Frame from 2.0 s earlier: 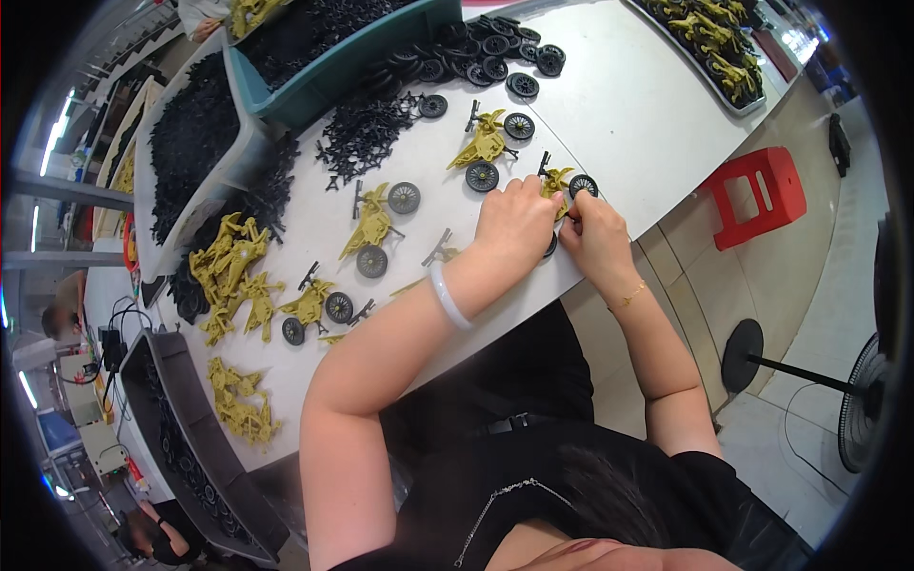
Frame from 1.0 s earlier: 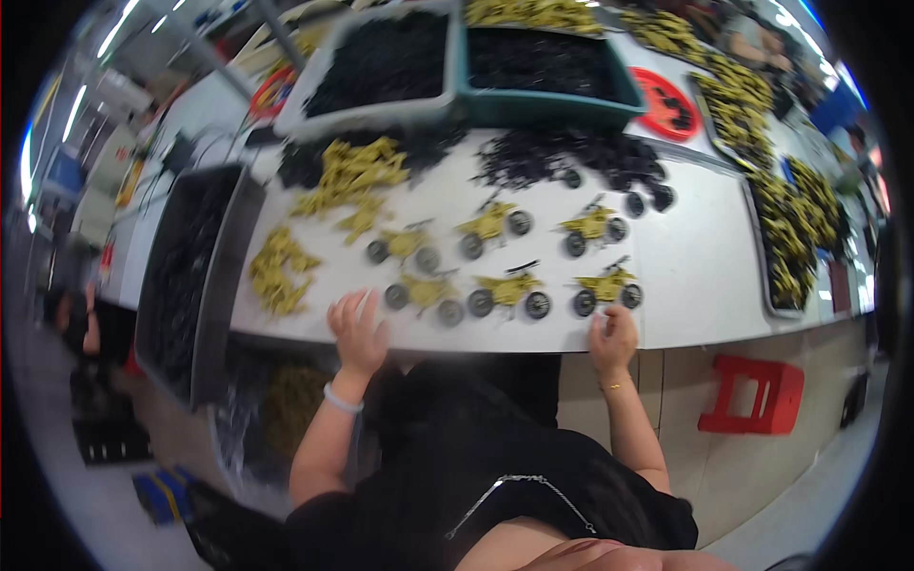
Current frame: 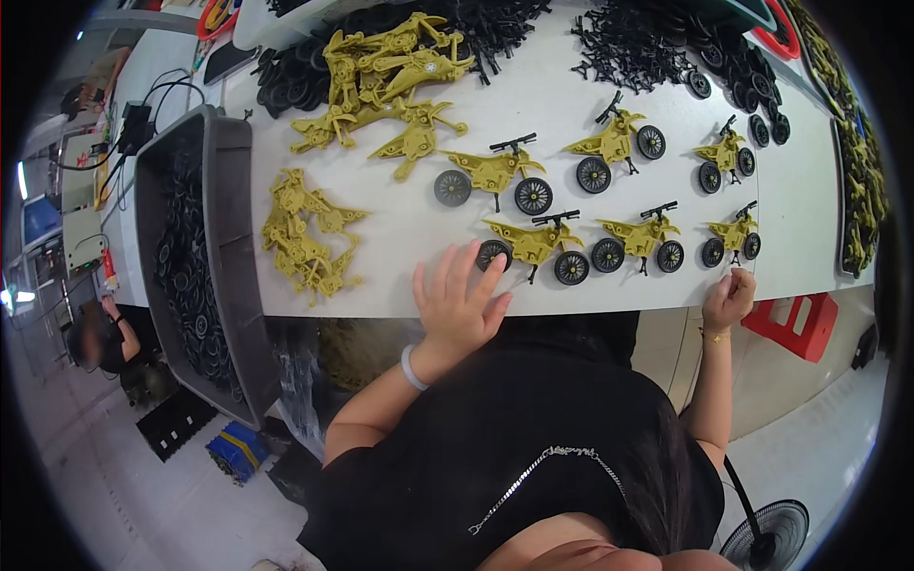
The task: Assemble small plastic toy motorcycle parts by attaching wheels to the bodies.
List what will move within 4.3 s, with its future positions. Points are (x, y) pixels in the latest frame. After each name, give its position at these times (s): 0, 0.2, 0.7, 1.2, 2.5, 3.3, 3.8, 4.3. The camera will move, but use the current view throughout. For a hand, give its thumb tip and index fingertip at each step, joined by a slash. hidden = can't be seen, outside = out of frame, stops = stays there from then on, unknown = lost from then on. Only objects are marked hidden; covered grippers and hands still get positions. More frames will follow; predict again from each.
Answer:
yellow plastic motorcycle body half: (331, 217) (331, 217) (315, 207) (389, 220) (540, 252) (535, 261) stops
left hand: (500, 292)/(499, 259) (508, 284)/(502, 251) (369, 215)/(367, 188) (360, 235)/(352, 217) (526, 270)/(517, 233) (529, 279)/(513, 253) (522, 279)/(511, 252) (515, 274)/(490, 237)
right hand: (729, 277)/(732, 270) (734, 275)/(737, 268) (741, 269)/(743, 261) (745, 270)/(746, 260) (549, 276)/(555, 276) (547, 282)/(556, 287) stops

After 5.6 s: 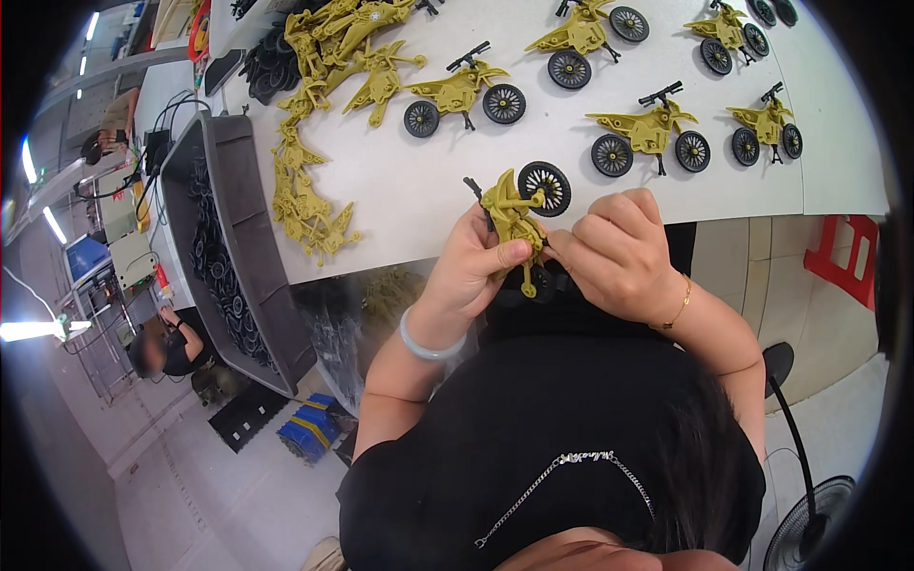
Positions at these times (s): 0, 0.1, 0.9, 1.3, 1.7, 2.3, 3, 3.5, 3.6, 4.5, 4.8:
yellow toy motorcycle with black wheels: (517, 224) (517, 224) (531, 220) (532, 231) (565, 242) (577, 234) (589, 223) (565, 221) (557, 211) (571, 220) (572, 215)
yellow plastic motorcycle body half: (513, 223) (513, 222) (528, 219) (529, 229) (562, 247) (575, 237) (586, 231) (562, 223) (554, 211) (568, 221) (571, 217)
left hand: (527, 240)/(526, 202) (529, 240)/(526, 203) (543, 225)/(538, 193) (546, 243)/(547, 209) (581, 261)/(564, 223) (588, 260)/(570, 220) (558, 253)/(561, 206) (569, 254)/(568, 215) (564, 241)/(566, 204) (569, 241)/(548, 205) (567, 232)/(544, 190)
right hand: (575, 261)/(566, 245) (577, 266)/(568, 250) (561, 249)/(560, 228) (569, 266)/(571, 242) (569, 251)/(572, 227) (580, 238)/(576, 217) (626, 210)/(627, 183) (579, 214)/(585, 193) (595, 203)/(609, 177) (577, 256)/(584, 216) (577, 249)/(577, 206)

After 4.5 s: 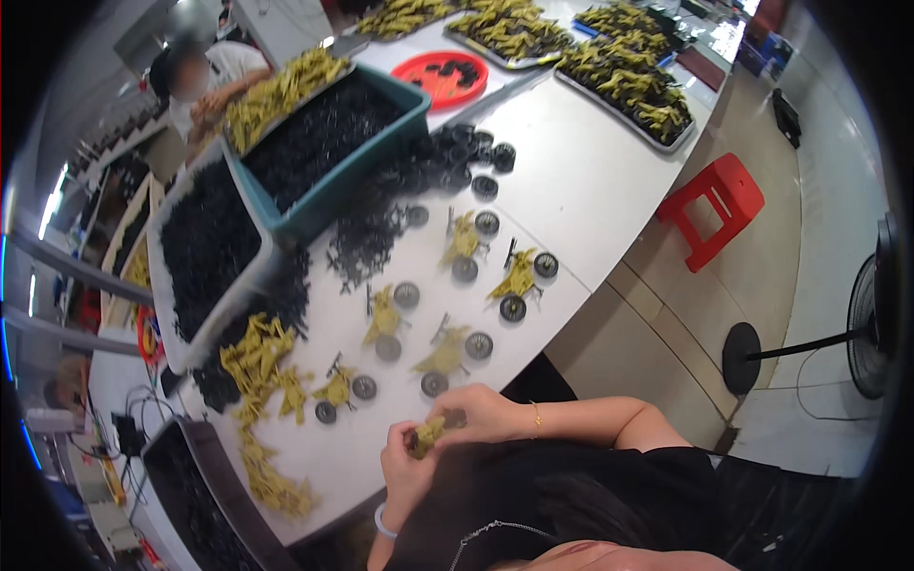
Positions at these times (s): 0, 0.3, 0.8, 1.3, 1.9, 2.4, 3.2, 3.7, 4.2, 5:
yellow toy motorcycle with black wheels: (431, 431) (436, 429) (441, 429) (444, 439) (425, 426) (402, 416) (458, 425) (567, 176) (572, 165) (525, 202)
yellow plastic motorcycle body half: (430, 433) (436, 431) (442, 432) (448, 437) (426, 428) (402, 415) (459, 427) (568, 177) (574, 165) (524, 204)
left hand: (442, 443)/(418, 429) (441, 438)/(412, 422) (422, 444)/(414, 430) (454, 439)/(443, 422) (443, 436)/(429, 432) (404, 421)/(418, 408) (464, 448)/(451, 430) (435, 429)/(426, 413) (327, 447)/(318, 440) (288, 484)/(273, 479)
right hand: (441, 449)/(433, 425) (445, 444)/(430, 421) (450, 439)/(439, 419) (464, 431)/(451, 414) (449, 429)/(441, 412) (456, 400)/(440, 402) (467, 414)/(466, 402) (579, 156)/(574, 163) (605, 166)/(604, 162) (529, 300)/(515, 290)

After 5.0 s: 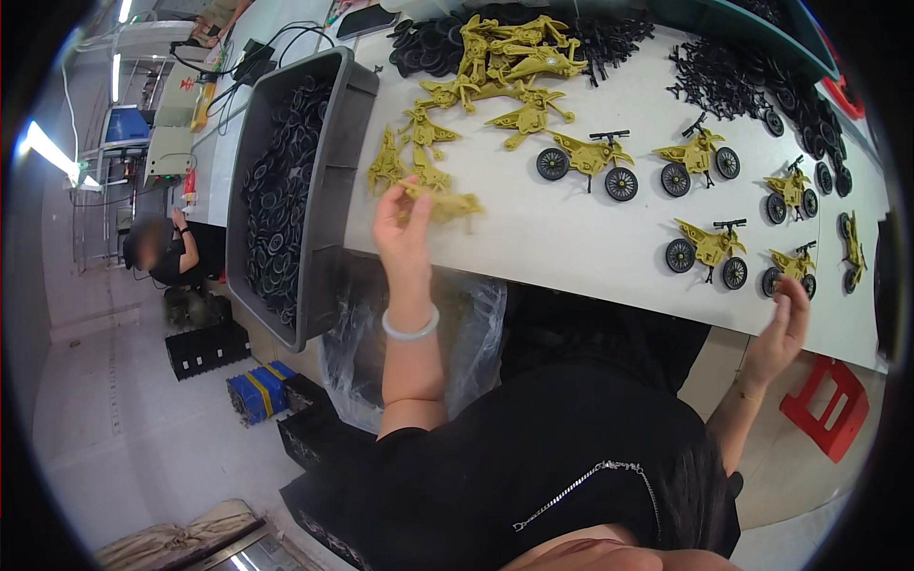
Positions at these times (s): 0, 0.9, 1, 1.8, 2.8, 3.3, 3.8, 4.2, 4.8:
yellow toy motorcycle with black wheels: (590, 157) (589, 207) (588, 213) (590, 237) (584, 260) (586, 261) (599, 285) (597, 288) (587, 275)
yellow plastic motorcycle body half: (444, 207) (505, 240) (495, 241) (584, 237) (575, 258) (578, 260) (592, 286) (589, 290) (580, 276)
left hand: (428, 198)/(414, 181) (497, 265)/(501, 227) (492, 265)/(496, 227) (574, 261)/(576, 229) (583, 283)/(586, 251) (586, 284)/(590, 258) (591, 313)/(590, 286) (587, 315)/(591, 268) (573, 303)/(577, 243)
right hand: (785, 299)/(786, 279) (607, 237)/(613, 243) (606, 245)/(613, 251) (600, 273)/(609, 274) (614, 301)/(612, 284) (613, 294)/(616, 284) (625, 244)/(623, 225) (616, 264)/(614, 258) (612, 262)/(607, 254)

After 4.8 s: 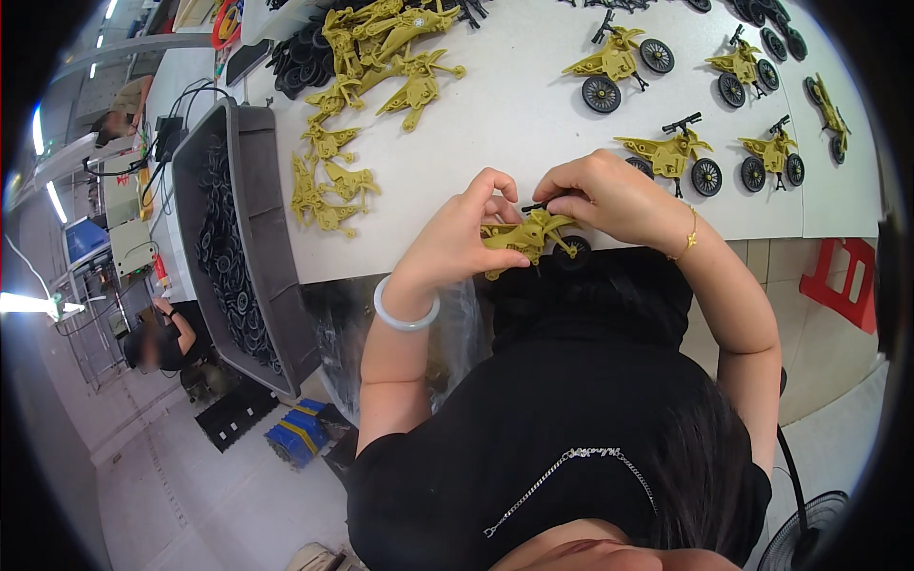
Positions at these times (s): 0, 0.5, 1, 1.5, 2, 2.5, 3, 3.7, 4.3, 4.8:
yellow toy motorcycle with black wheels: (531, 236) (522, 213) (523, 214) (521, 204) (520, 203) (523, 205) (530, 196) (530, 197) (522, 225) (526, 228)
yellow plastic motorcycle body half: (527, 237) (518, 211) (523, 211) (518, 204) (517, 202) (520, 205) (527, 196) (526, 197) (519, 225) (523, 228)
left hand: (529, 269)/(510, 203) (512, 235)/(513, 193) (507, 232)/(517, 196) (504, 229)/(509, 188) (503, 227)/(505, 185) (502, 230)/(507, 192) (523, 228)/(507, 201) (528, 228)/(508, 208) (532, 246)/(502, 180) (538, 242)/(522, 195)
right hand: (557, 211)/(549, 203) (550, 184)/(546, 176) (552, 183)/(548, 175) (545, 175)/(535, 158) (538, 158)/(527, 124) (575, 182)/(579, 162) (557, 234)/(563, 225) (555, 231)/(561, 225) (569, 244)/(567, 234) (573, 248)/(573, 242)

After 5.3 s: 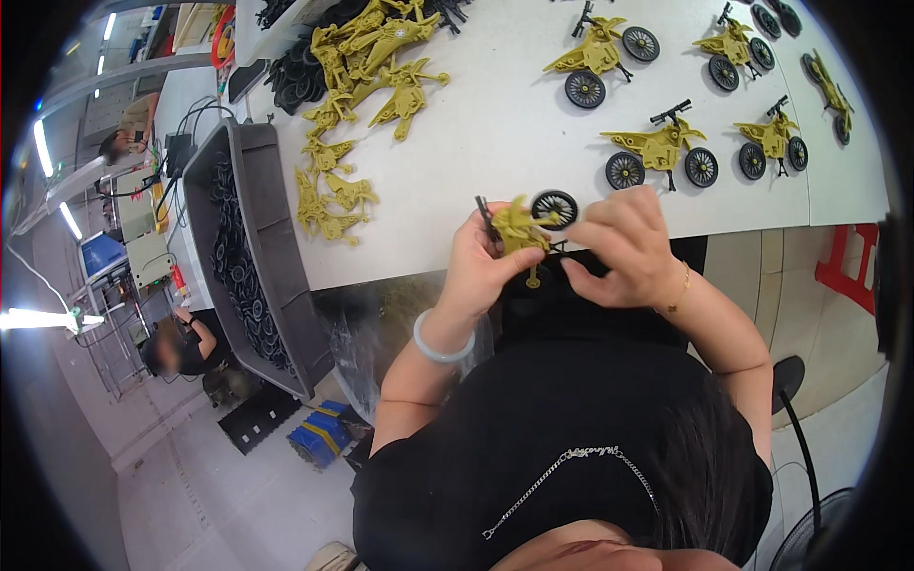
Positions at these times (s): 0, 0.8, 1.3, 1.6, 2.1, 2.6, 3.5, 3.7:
yellow toy motorcycle with black wheels: (523, 233) (608, 236) (826, 124) (837, 122) stops
yellow toy motorcycle with black wheels: (660, 150) (660, 150) (660, 150) (660, 150) (660, 150) (656, 147) (612, 174) (609, 171)
yellow plastic motorcycle body half: (520, 233) (605, 240) (825, 124) (836, 122) stops
yellow plastic motorcycle body half: (351, 193) (351, 193) (351, 193) (351, 193) (382, 186) (502, 175) (612, 173) (610, 171)
left hand: (539, 249)/(523, 214) (559, 259)/(559, 227) (588, 251)/(587, 208) (510, 197)/(505, 177) (412, 205)/(406, 170) (460, 204)/(466, 155) (593, 209)/(596, 170) (590, 208)/(591, 173)
right hand: (569, 249)/(577, 237) (631, 247)/(642, 225) (835, 141)/(826, 135) (854, 146)/(851, 145) (837, 161)/(843, 155) (666, 182)/(679, 177) (620, 209)/(631, 207) (620, 209)/(631, 207)

